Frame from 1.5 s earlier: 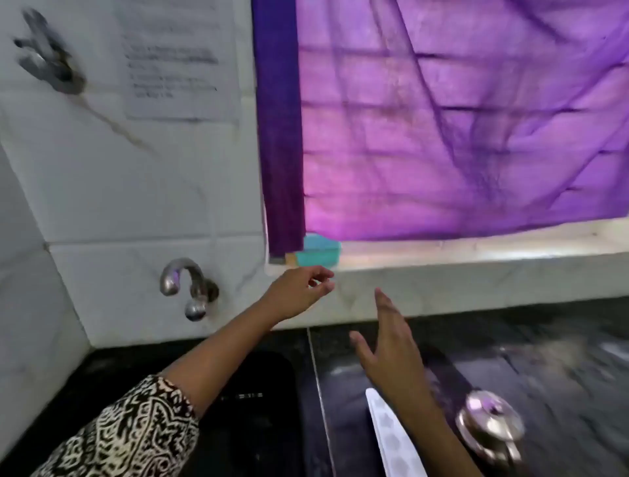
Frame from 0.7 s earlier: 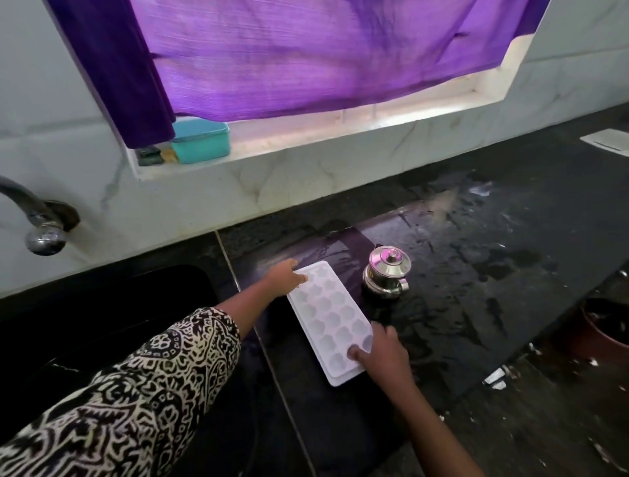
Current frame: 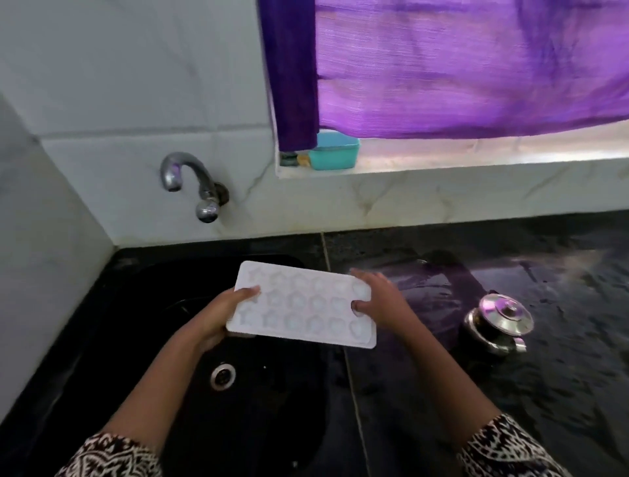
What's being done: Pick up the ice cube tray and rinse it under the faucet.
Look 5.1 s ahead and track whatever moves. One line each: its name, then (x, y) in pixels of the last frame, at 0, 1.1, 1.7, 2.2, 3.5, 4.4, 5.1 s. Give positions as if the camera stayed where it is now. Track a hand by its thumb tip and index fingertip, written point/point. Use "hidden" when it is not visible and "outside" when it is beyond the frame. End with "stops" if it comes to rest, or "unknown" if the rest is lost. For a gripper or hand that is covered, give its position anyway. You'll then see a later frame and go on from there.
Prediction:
white ice cube tray: (303, 305) (82, 302) (78, 318) (72, 326) (98, 279) (89, 281) (92, 281)
chrome faucet knob: (207, 210) (199, 213) (199, 213) (193, 213) (181, 210) stops
left hand: (260, 289)/(266, 291) (95, 305)/(124, 301) (88, 322)/(119, 317) (81, 328)/(112, 323) (87, 278)/(134, 279) (76, 286)/(117, 282) (67, 287)/(123, 279)
right hand: (352, 305)/(351, 269) (191, 199)/(199, 207) (190, 204)/(204, 211) (186, 203)/(203, 212) (200, 263)/(210, 248) (181, 260)/(191, 244) (181, 255)/(195, 244)

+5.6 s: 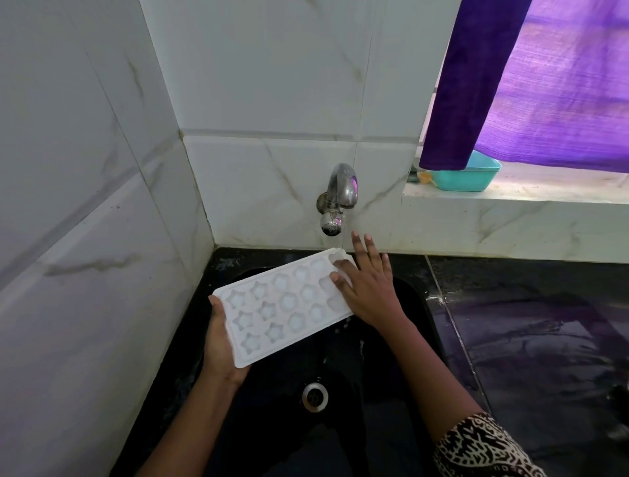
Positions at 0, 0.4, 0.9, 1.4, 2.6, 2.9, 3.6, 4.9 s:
white ice cube tray: (290, 304) (295, 303) (291, 307) (290, 302) (290, 295) (289, 292) (284, 291) (290, 297)

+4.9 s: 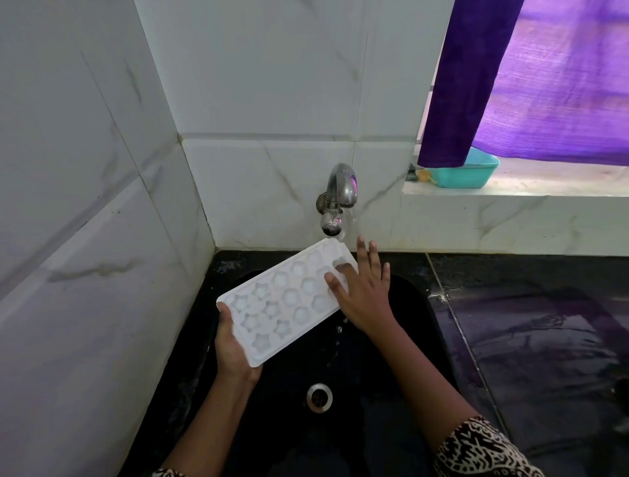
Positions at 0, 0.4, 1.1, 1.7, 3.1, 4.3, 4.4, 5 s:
white ice cube tray: (292, 298) (286, 298) (280, 285) (276, 286) (272, 284) (299, 303) (309, 305) (308, 303)
left hand: (223, 300)/(263, 288) (215, 302)/(258, 287) (212, 291)/(251, 274) (204, 291)/(245, 274) (199, 297)/(234, 280) (233, 300)/(271, 294) (244, 299)/(282, 295) (241, 297)/(280, 291)
right hand: (326, 271)/(333, 264) (333, 279)/(338, 257) (337, 270)/(337, 264) (337, 274)/(333, 266) (325, 275)/(331, 264) (345, 277)/(346, 276) (335, 285)/(336, 269) (330, 271)/(332, 266)

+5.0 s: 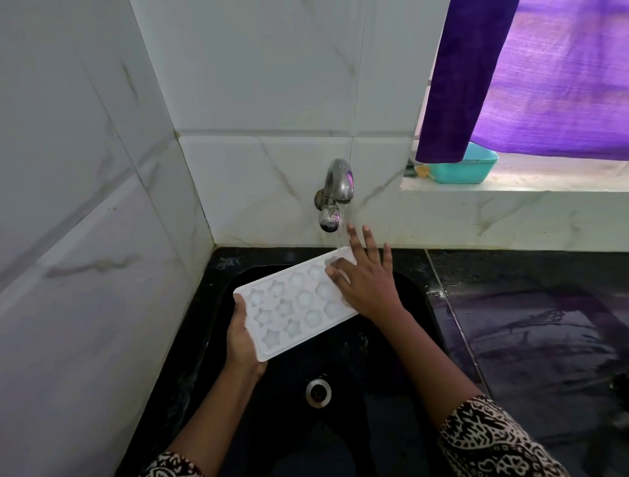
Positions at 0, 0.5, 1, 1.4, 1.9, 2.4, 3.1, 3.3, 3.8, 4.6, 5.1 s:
right hand: (327, 267)/(330, 263) (322, 272)/(329, 259) (312, 265)/(323, 258) (325, 280)/(331, 261) (319, 273)/(322, 263) (318, 267)/(322, 263) (334, 293)/(337, 274) (328, 282)/(332, 264) (310, 282)/(322, 269) (315, 284)/(321, 271) (321, 278)/(324, 274)

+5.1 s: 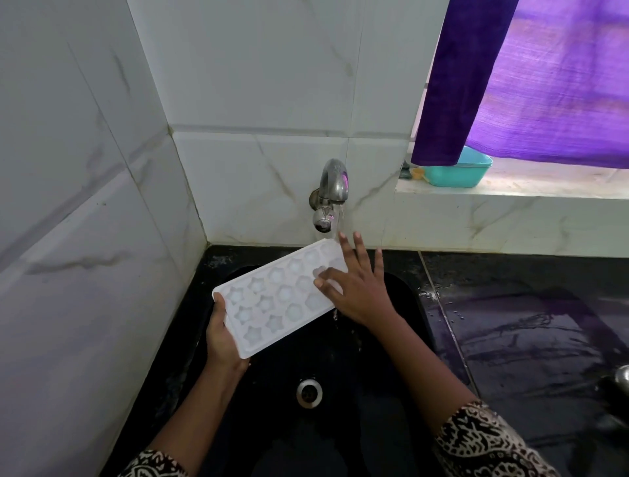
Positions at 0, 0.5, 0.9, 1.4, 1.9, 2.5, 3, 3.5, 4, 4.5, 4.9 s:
white ice cube tray: (286, 294) (297, 298) (289, 287) (292, 290) (288, 288) (281, 283) (289, 282) (289, 283) (287, 289) (290, 288) (306, 299)
left hand: (219, 292)/(261, 283) (230, 300)/(266, 293) (221, 285)/(258, 278) (228, 294)/(261, 286) (223, 291)/(258, 282) (214, 289)/(249, 277) (227, 290)/(260, 280) (223, 285)/(258, 277) (221, 293)/(256, 284) (226, 289)/(262, 281) (245, 297)/(279, 294)
right hand: (314, 279)/(318, 275) (306, 267)/(320, 280) (318, 277)/(323, 266) (319, 292)/(325, 269) (321, 287)/(327, 279) (312, 290)/(321, 272) (308, 278)/(318, 273) (326, 295)/(332, 277) (327, 298)/(324, 280) (328, 301)/(337, 287) (330, 298)/(335, 270)

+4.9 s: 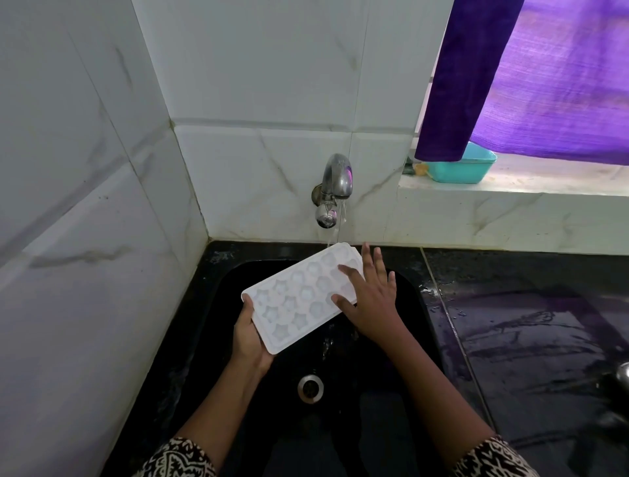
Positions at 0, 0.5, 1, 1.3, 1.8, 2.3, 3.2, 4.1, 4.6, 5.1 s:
white ice cube tray: (309, 294) (324, 295) (327, 286) (324, 285) (323, 287) (322, 285) (314, 285) (313, 285) (316, 285) (319, 282)
left hand: (247, 292)/(281, 289) (259, 289)/(297, 289) (259, 281)/(296, 282) (258, 279)/(292, 282) (258, 283)/(291, 284) (257, 280)/(290, 282) (252, 280)/(283, 282) stops
right hand: (333, 293)/(338, 265) (310, 287)/(323, 270) (312, 274)/(324, 258) (310, 274)/(322, 258) (310, 276)/(321, 259) (316, 270)/(323, 256) (330, 274)/(328, 260) (324, 282)/(326, 280) (328, 282)/(326, 278) (320, 284)/(323, 270)

